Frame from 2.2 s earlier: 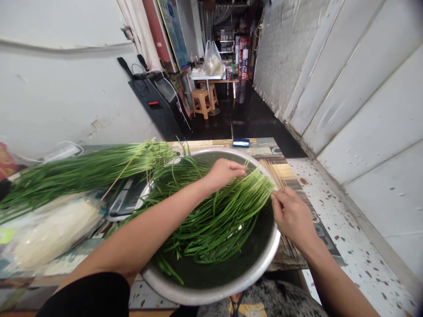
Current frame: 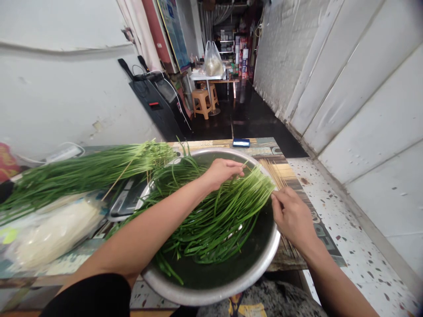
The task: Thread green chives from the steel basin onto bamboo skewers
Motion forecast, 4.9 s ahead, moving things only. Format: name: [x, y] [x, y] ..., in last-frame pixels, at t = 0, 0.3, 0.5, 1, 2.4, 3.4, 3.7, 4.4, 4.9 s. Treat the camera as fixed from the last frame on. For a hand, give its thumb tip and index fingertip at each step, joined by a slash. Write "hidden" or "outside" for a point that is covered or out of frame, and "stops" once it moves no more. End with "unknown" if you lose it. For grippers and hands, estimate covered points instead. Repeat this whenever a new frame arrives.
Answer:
left hand: [244, 169]/[245, 167] [244, 169]/[244, 167] [244, 169]/[245, 167] [243, 170]/[244, 165] [243, 170]/[245, 167] [230, 168]/[233, 169] [227, 176]/[228, 178] [229, 171]/[235, 171] [237, 167]/[239, 165]

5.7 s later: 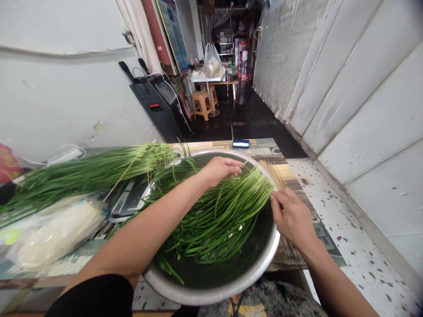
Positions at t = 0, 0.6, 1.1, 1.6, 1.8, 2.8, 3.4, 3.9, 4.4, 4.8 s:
left hand: [240, 170]/[243, 165] [240, 170]/[243, 166] [241, 171]/[243, 166] [243, 171]/[244, 165] [244, 172]/[244, 167] [227, 179]/[231, 178] [226, 172]/[231, 173] [233, 173]/[234, 175] [228, 168]/[232, 165] [234, 174]/[231, 175]

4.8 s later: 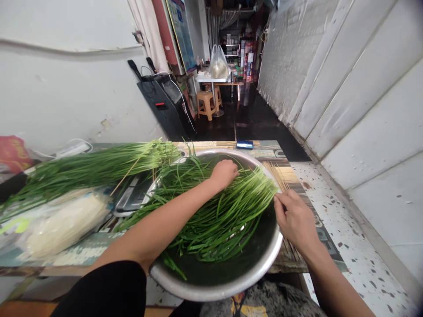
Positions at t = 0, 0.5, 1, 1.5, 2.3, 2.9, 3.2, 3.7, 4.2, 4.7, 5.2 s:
left hand: [238, 175]/[234, 175] [241, 169]/[243, 168] [233, 173]/[236, 174] [244, 169]/[246, 167] [247, 170]/[246, 167] [234, 166]/[240, 162] [238, 179]/[242, 177] [238, 166]/[242, 164] [242, 167]/[247, 165] [246, 165]/[250, 164] [245, 167]/[245, 163]

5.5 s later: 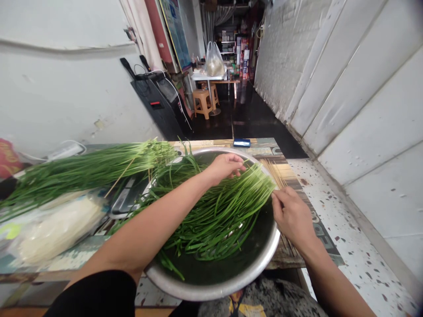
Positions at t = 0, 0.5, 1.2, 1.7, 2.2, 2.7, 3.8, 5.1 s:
left hand: [242, 165]/[242, 164] [243, 166]/[245, 164] [243, 167]/[244, 166] [244, 167]/[245, 165] [245, 168]/[246, 165] [245, 168]/[245, 165] [244, 168]/[245, 165] [247, 168]/[251, 163]

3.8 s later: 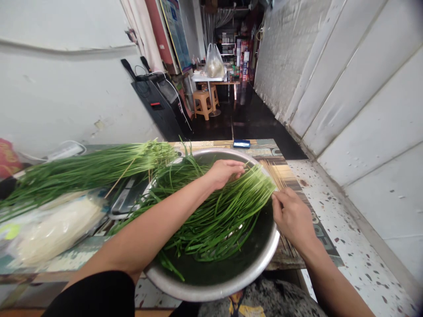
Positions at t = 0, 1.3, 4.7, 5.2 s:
bamboo skewer of green chives: [244, 198] [245, 195] [81, 162] [94, 165]
left hand: [244, 169]/[245, 166] [247, 169]/[251, 164] [81, 160]/[84, 152] unknown
right hand: [275, 196]/[271, 202] [277, 196]/[272, 199] [110, 148]/[117, 154] [246, 140]/[249, 146]

